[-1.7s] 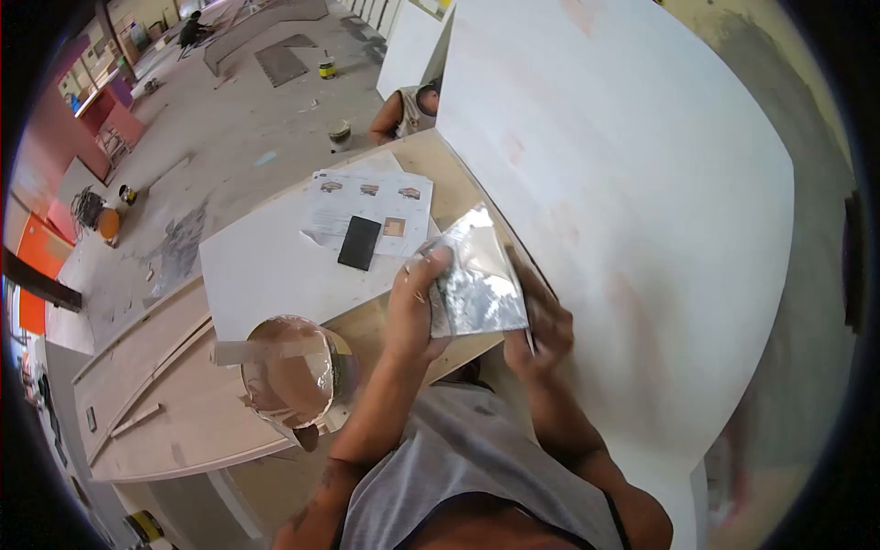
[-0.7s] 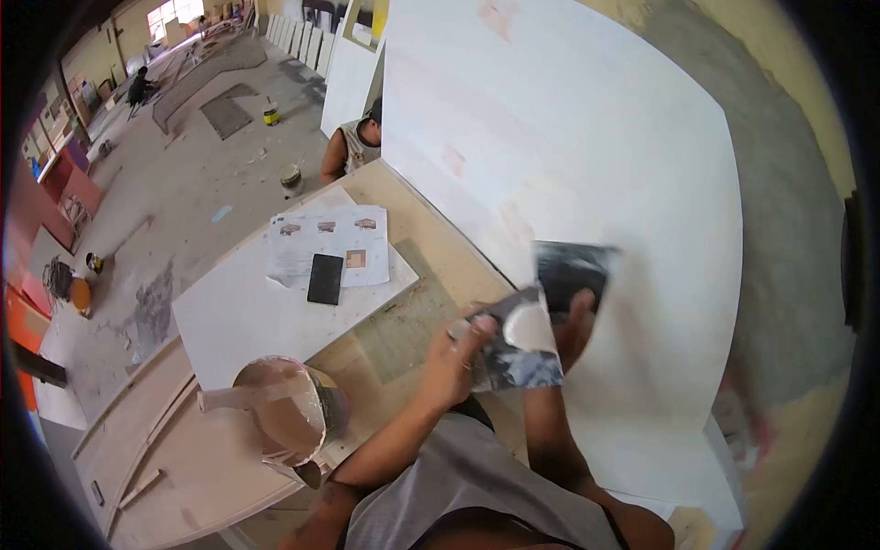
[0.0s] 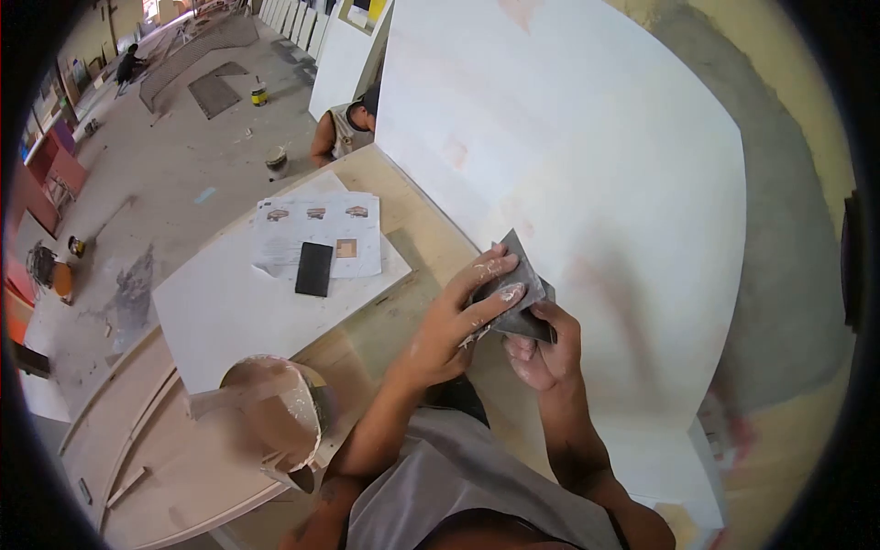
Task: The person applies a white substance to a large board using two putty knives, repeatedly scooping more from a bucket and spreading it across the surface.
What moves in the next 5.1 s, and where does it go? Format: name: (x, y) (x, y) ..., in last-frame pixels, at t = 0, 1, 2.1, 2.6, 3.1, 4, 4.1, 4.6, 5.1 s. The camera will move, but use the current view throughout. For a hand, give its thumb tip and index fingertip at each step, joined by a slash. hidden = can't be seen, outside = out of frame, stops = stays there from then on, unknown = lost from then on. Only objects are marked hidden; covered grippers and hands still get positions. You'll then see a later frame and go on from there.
metal putty knife blade: (506, 279) (420, 195) (425, 204) (423, 201) (422, 202) (430, 209) stops
metal putty knife blade: (531, 316) outside outside outside outside outside outside (622, 58) (664, 122)
left hand: (476, 309)/(512, 279) (417, 205)/(421, 195) (425, 213)/(424, 199) (423, 210)/(424, 196) (424, 212)/(423, 196) (422, 218)/(424, 210) (422, 219)/(425, 212) (422, 221)/(421, 214) (420, 214)/(427, 210)
right hand: (542, 296)/(525, 293) outside outside outside outside outside outside (652, 67)/(624, 37) (690, 138)/(672, 95)

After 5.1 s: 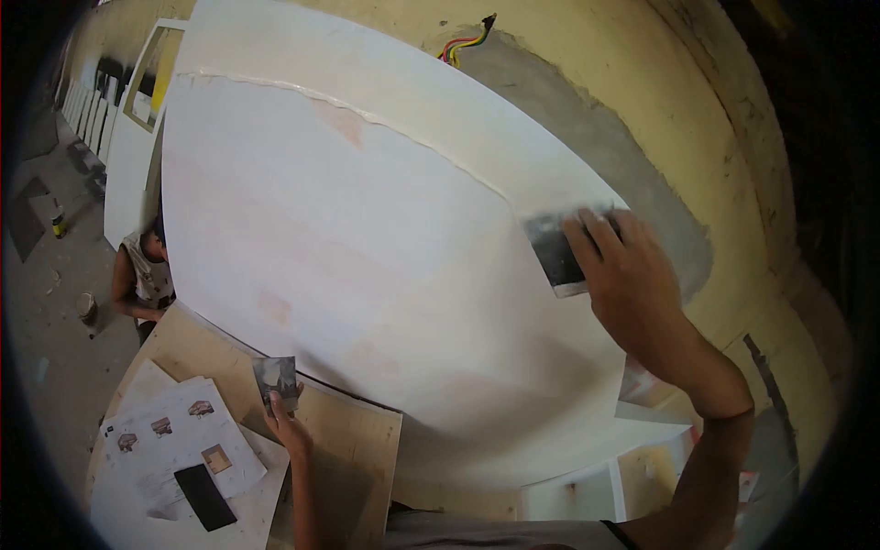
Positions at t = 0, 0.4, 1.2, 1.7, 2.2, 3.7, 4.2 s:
metal putty knife blade: (276, 382) (411, 411) (393, 382) (303, 383) (290, 383) stops
metal putty knife blade: (568, 249) (524, 439) (487, 322) (143, 105) (163, 103) (190, 105) (360, 132)
left hand: (271, 394)/(272, 381) (359, 400)/(385, 379) (364, 411)/(397, 377) (309, 404)/(302, 377) (294, 407)/(287, 373) stops
right hand: (600, 260)/(578, 214) (506, 460)/(491, 439) (509, 337)/(479, 315) (148, 76)/(155, 80) (173, 74)/(179, 71) (203, 76)/(203, 79) (395, 120)/(361, 100)

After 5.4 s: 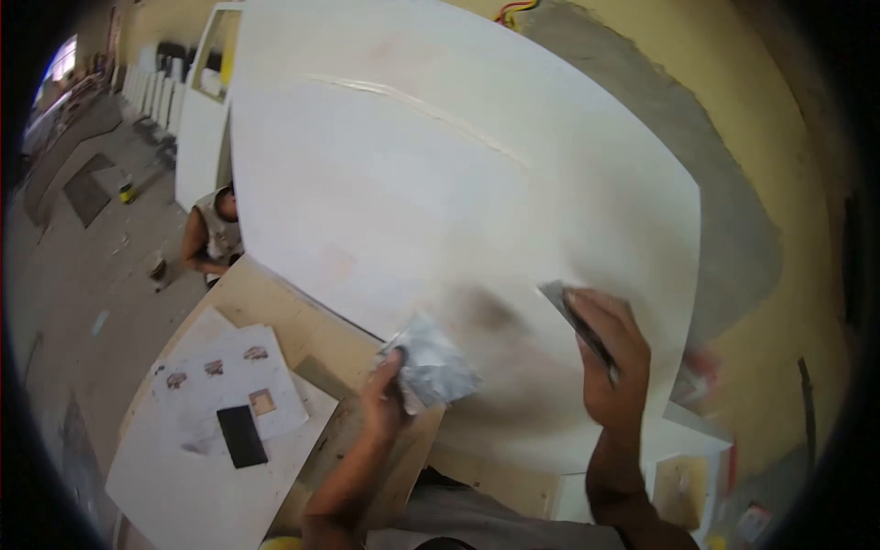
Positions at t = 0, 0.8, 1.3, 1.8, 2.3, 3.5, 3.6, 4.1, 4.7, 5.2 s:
metal putty knife blade: (428, 367) (444, 360) (345, 337) (330, 339) (331, 333) (341, 337) (341, 338) (345, 338) (409, 368) (404, 363)
metal putty knife blade: (577, 323) (493, 385) (232, 96) (229, 95) (216, 91) (338, 105) (371, 116) (542, 222) (519, 345) (503, 357)
left hand: (387, 347)/(406, 334) (426, 392)/(445, 368) (355, 355)/(346, 320) (339, 357)/(329, 321) (337, 356)/(329, 322) (346, 359)/(341, 325) (348, 360)/(343, 324) (352, 360)/(343, 327) (370, 350)/(402, 338) (355, 370)/(377, 350)
right hand: (583, 345)/(573, 304) (507, 362)/(490, 350) (266, 87)/(256, 72) (235, 74)/(243, 74) (222, 71)/(226, 72) (357, 87)/(336, 80) (394, 102)/(369, 90) (562, 236)/(541, 193) (526, 372)/(512, 320) (480, 389)/(472, 359)

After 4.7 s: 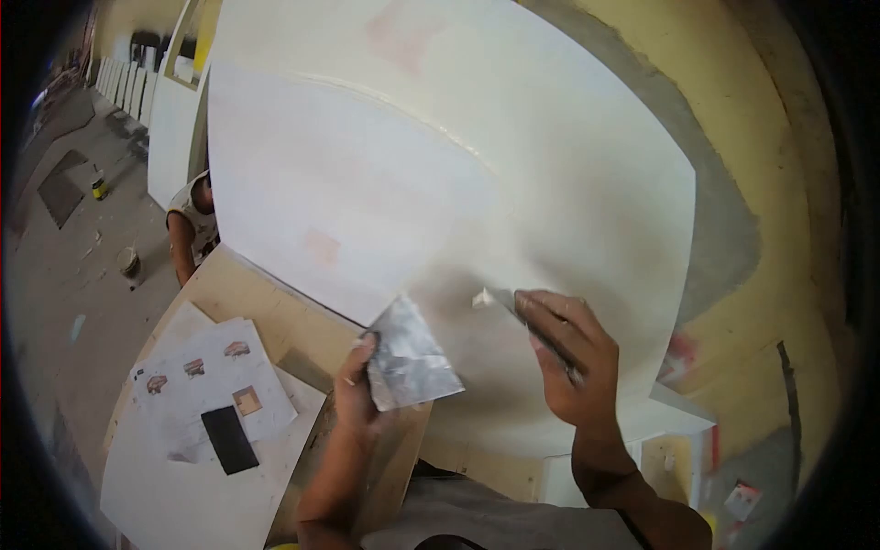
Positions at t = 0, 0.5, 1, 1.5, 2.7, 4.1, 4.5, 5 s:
metal putty knife blade: (408, 357) (403, 352) (388, 340) (314, 325) (305, 324) (317, 327) (320, 322) (413, 372)
metal putty knife blade: (529, 327) (505, 341) (470, 328) (191, 100) (192, 92) (503, 195) (526, 276) (464, 378)
left hand: (365, 341)/(398, 326) (351, 363)/(372, 340) (375, 380)/(404, 340) (328, 345)/(309, 311) (313, 350)/(298, 313) (328, 351)/(311, 313) (327, 344)/(312, 316) (361, 350)/(399, 341)
right hand: (536, 355)/(524, 301) (481, 375)/(475, 344) (501, 357)/(489, 324) (207, 71)/(209, 77) (200, 68)/(201, 74) (524, 211)/(497, 168) (543, 298)/(533, 263) (449, 387)/(435, 372)

